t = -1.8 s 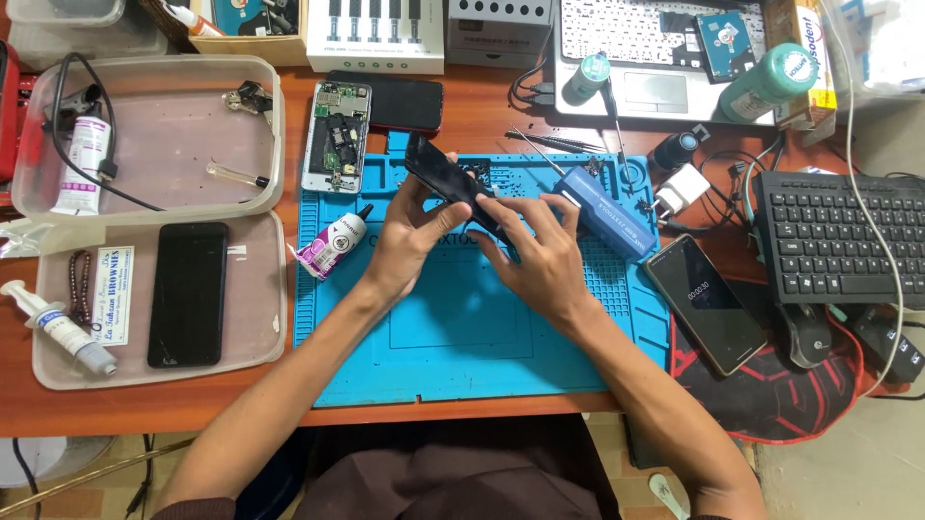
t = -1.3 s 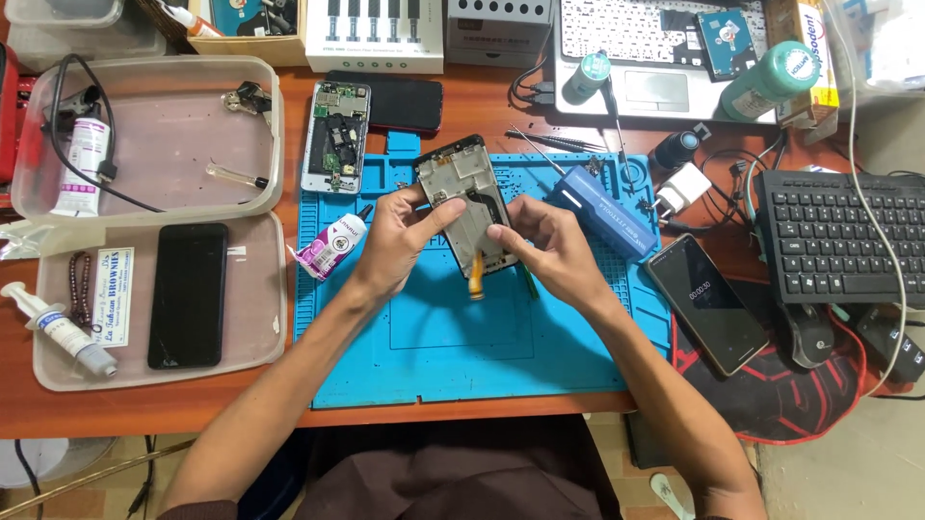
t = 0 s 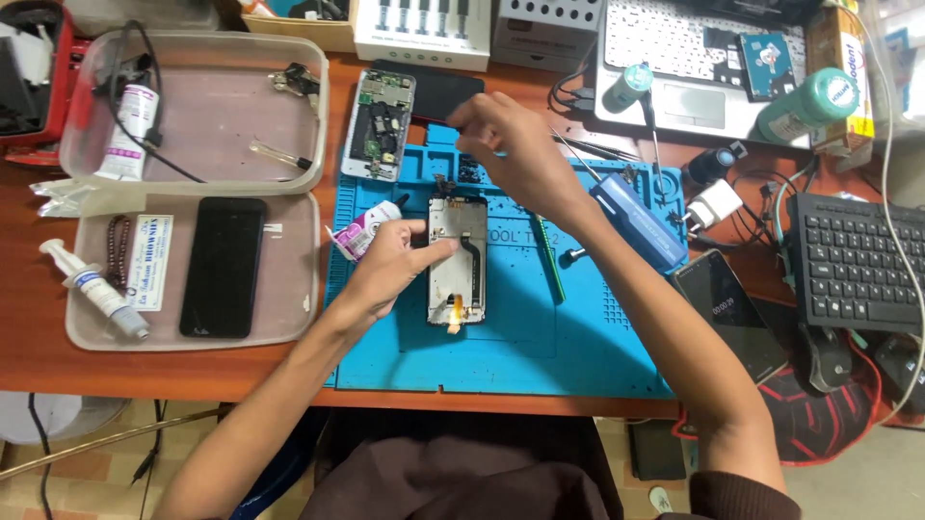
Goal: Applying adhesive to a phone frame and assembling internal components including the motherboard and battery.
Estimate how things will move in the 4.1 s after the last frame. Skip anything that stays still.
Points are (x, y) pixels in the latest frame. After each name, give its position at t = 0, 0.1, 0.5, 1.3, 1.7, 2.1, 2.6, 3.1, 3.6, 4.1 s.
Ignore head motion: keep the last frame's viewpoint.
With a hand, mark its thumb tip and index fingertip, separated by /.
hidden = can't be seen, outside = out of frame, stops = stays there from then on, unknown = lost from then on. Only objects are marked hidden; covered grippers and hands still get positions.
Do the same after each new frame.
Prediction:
phone screen and frame assembly: (457, 260) (444, 264) (413, 258) (419, 257) (421, 254) (405, 237) (452, 178) (443, 158) (447, 185) (453, 190)
silver phone back cover: (379, 126) (379, 126) (379, 126) (373, 125) (376, 129) (451, 133) (508, 180) (515, 181) (522, 165) (522, 165)
green motherboard: (387, 90) (387, 90) (387, 90) (377, 91) (388, 94) (458, 96) (501, 144) (502, 145) (491, 141) hidden
black plastic speaker module: (384, 127) (384, 127) (384, 127) (380, 128) (382, 132) (457, 139) (510, 183) (515, 184) (516, 177) (516, 177)
left hand: (461, 241)/(465, 239) (447, 246)/(453, 238) (411, 242)/(417, 228) (416, 241)/(423, 227) (418, 239)/(425, 224) (398, 221)/(402, 207) (443, 158)/(445, 149) (445, 162)/(434, 134) (450, 178)/(450, 156) (456, 183)/(458, 159)
right hand: (461, 141)/(455, 129) (430, 130)/(425, 119) (396, 96)/(401, 79) (384, 83)/(392, 69) (411, 70)/(404, 77) (478, 72)/(475, 76) (525, 119)/(514, 111) (534, 189)/(524, 182) (505, 152)/(504, 134) (501, 150)/(482, 123)

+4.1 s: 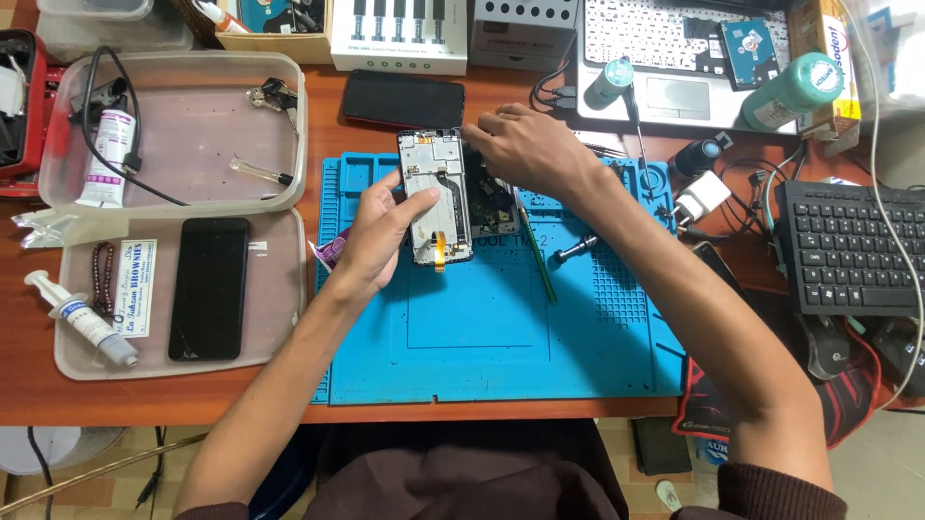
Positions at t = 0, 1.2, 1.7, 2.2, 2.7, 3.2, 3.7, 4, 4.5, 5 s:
phone screen and frame assembly: (435, 196) (486, 253) (485, 255) (487, 255) (488, 255) (490, 258) (500, 270) (500, 272) (493, 255) (501, 253)
green motherboard: hidden (502, 207) (501, 210) (502, 213) (499, 209) (499, 214) (511, 228) (507, 230) (496, 212) (505, 213)
left hand: (437, 190)/(439, 165) (495, 242)/(500, 225) (499, 243)/(506, 227) (498, 240)/(508, 223) (480, 212)/(504, 228) (484, 208)/(498, 246) (502, 235)/(488, 278) (510, 246)/(511, 260) (495, 229)/(503, 227) (506, 239)/(514, 225)
right hand: (483, 152)/(463, 126) (523, 205)/(522, 186) (527, 209)/(524, 192) (527, 210)/(524, 194) (525, 208)/(520, 181) (517, 214)/(510, 212) (512, 213)/(507, 218) (509, 215)/(504, 218) (499, 232)/(489, 212) (501, 232)/(498, 204)

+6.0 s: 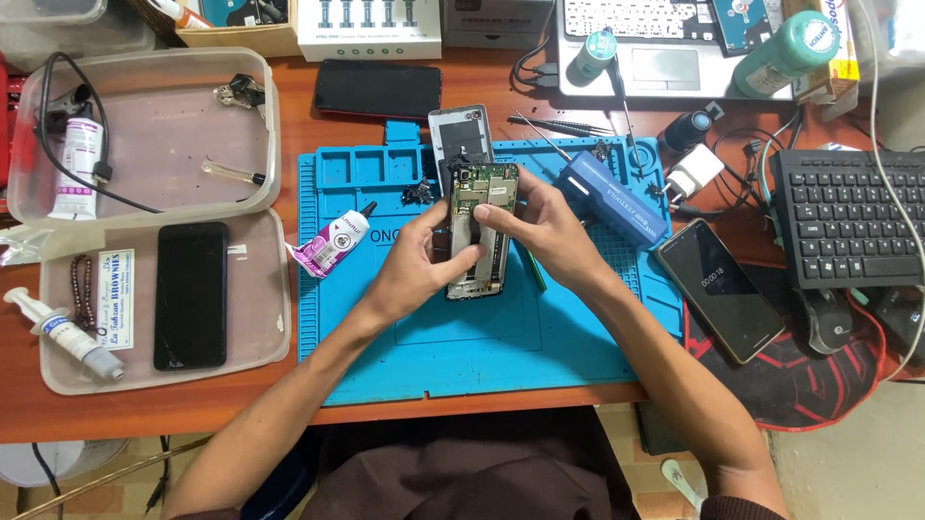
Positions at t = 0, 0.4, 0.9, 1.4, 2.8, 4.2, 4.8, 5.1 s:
phone screen and frame assembly: (480, 233) (482, 235) (492, 226) (382, 134) (376, 140) (455, 186) (465, 192) (475, 205)
green motherboard: (484, 188) (486, 189) (495, 181) (361, 84) (356, 91) (450, 141) (463, 147) (480, 160)
black phone battery: hidden hidden hidden (469, 183) (465, 183) (476, 202) (467, 210) (474, 223)
black plastic speaker module: (458, 163) (458, 163) (458, 163) (458, 163) (450, 134) hidden hidden (457, 142)
left hand: (484, 251)/(487, 201) (485, 251)/(488, 201) (494, 269)/(492, 200) (397, 173)/(375, 128) (397, 171)/(372, 133) (442, 193)/(428, 155) (481, 238)/(444, 160) (485, 250)/(468, 175)
right hand: (476, 212)/(469, 179) (474, 214)/(470, 188) (474, 205)/(481, 182) (540, 155)/(550, 123) (492, 213)/(482, 159) (493, 202)/(502, 148) (482, 198)/(490, 164) (493, 187)/(518, 129)

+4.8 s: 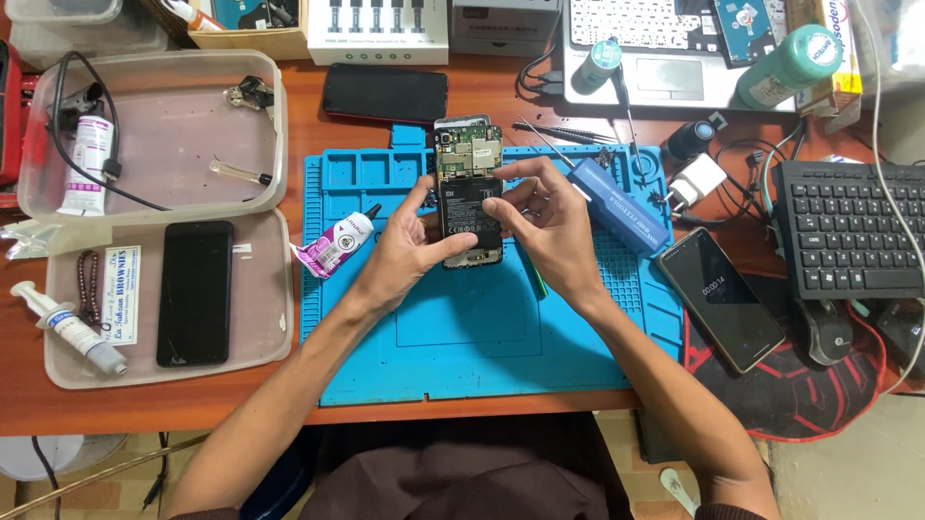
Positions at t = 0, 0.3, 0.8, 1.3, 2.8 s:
phone screen and frame assembly: (470, 196) (480, 209) (487, 190) (413, 204) (460, 272)
green motherboard: (468, 152) (486, 165) (516, 152) (437, 249) (441, 313)
black phone battery: (471, 214) (478, 227) (474, 206) (409, 196) (466, 263)
left hand: (485, 242)/(450, 164) (488, 254)/(473, 179) (481, 240)/(471, 208) (391, 168)/(393, 166) (484, 243)/(487, 227)
right hand: (486, 202)/(495, 170) (498, 191)/(523, 136) (497, 192)/(509, 144) (501, 188)/(493, 162) (489, 206)/(483, 202)

